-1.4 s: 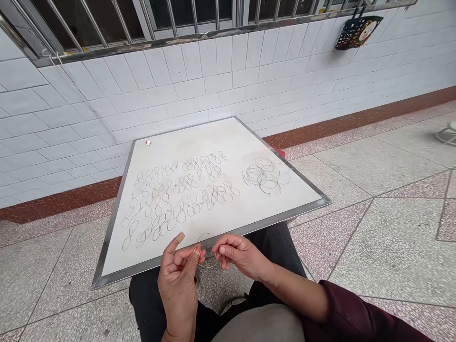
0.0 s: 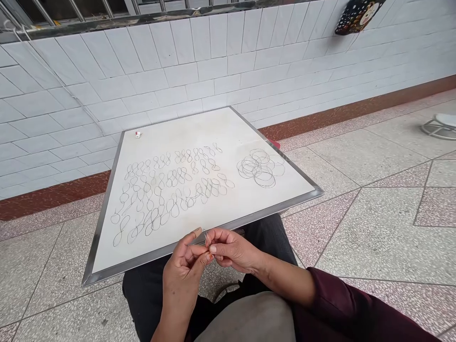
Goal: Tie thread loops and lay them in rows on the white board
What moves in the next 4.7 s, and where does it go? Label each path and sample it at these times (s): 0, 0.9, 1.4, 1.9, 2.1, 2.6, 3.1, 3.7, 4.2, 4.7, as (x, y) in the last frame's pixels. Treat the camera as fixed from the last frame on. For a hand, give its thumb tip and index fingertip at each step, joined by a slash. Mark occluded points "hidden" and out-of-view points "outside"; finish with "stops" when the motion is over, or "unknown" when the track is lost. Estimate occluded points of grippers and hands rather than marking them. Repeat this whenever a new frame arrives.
thin pale thread loop: (208, 244) (206, 243) (208, 245) (207, 245) (208, 246) (205, 246) (200, 248) (200, 245) (203, 247) (202, 251)
left hand: (210, 250)/(200, 231) (206, 245)/(195, 225) (211, 245)/(195, 225) (213, 248)/(198, 228) (212, 246)/(199, 229) (208, 248)/(192, 231) (201, 251)/(187, 235) (201, 249)/(190, 233) stops
right hand: (209, 251)/(209, 246) (207, 246)/(212, 246) (206, 248)/(213, 247) (208, 249)/(218, 252) (209, 248)/(220, 252) (209, 236)/(208, 245) (205, 254)/(206, 259) (203, 254)/(206, 261) (205, 251)/(207, 258) (203, 255)/(206, 262)

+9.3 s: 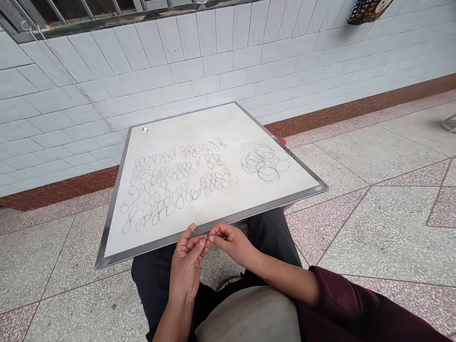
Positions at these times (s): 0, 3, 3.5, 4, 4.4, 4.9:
thin pale thread loop: (207, 238) (228, 155) (228, 154) (228, 157) (213, 191) (211, 197)
right hand: (208, 238)/(211, 241) (230, 156)/(230, 159) (232, 154)/(232, 156) (232, 157)/(230, 159) (217, 187)/(216, 189) (213, 196)/(214, 199)

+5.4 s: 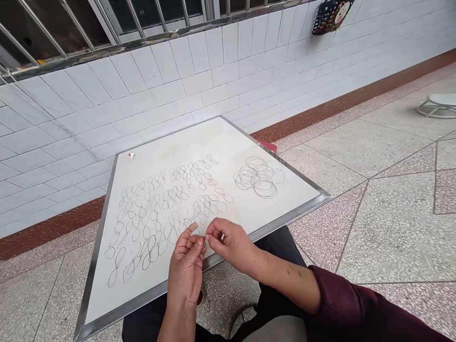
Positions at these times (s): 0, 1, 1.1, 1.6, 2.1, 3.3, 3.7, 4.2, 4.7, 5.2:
thin pale thread loop: (205, 237) (202, 238) (203, 239) (203, 241) (202, 241) (201, 246) (201, 247) (199, 243) (198, 247) (195, 248)
left hand: (203, 238)/(195, 225) (205, 240)/(194, 226) (205, 241)/(194, 226) (206, 244)/(195, 228) (204, 245)/(194, 230) (202, 250)/(196, 230) (202, 249)/(195, 231) (202, 247)/(189, 233) (203, 249)/(192, 235) (192, 244)/(186, 237)
right hand: (210, 240)/(209, 240) (205, 239)/(203, 239) (206, 237)/(203, 238) (204, 236)/(203, 236) (202, 238)/(202, 238) (199, 241)/(202, 244) (200, 246)/(201, 248) (202, 246)/(200, 247) (198, 247)/(200, 246) (194, 250)/(198, 252)

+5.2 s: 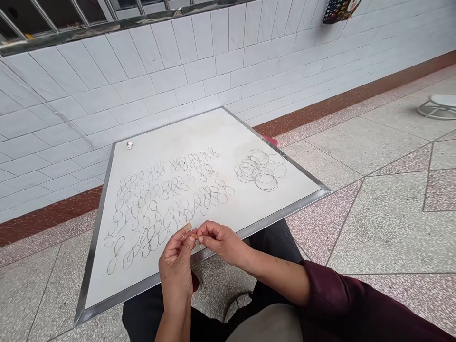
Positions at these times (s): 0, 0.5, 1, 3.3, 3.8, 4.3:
thin pale thread loop: (196, 237) (197, 240) (200, 239) (220, 166) (227, 163) hidden
right hand: (196, 239)/(199, 241) (196, 243)/(199, 245) (199, 241)/(202, 242) (218, 166)/(221, 164) (230, 161)/(228, 163) (225, 165)/(221, 167)

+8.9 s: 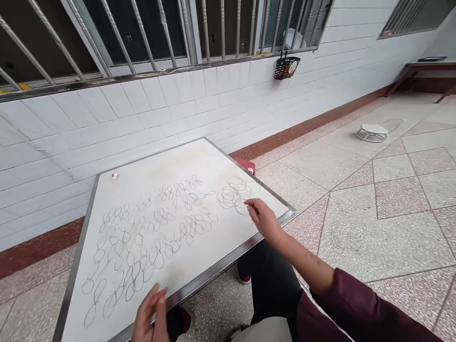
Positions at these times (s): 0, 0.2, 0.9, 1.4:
thin pale thread loop: (244, 209) (220, 249) (211, 293) (211, 303)
left hand: (168, 286)/(167, 279) (194, 265)/(196, 254) (194, 299)/(197, 288) (197, 305)/(204, 310)
right hand: (249, 208)/(246, 205) (227, 235)/(219, 232) (210, 269)/(203, 271) (209, 280)/(200, 280)

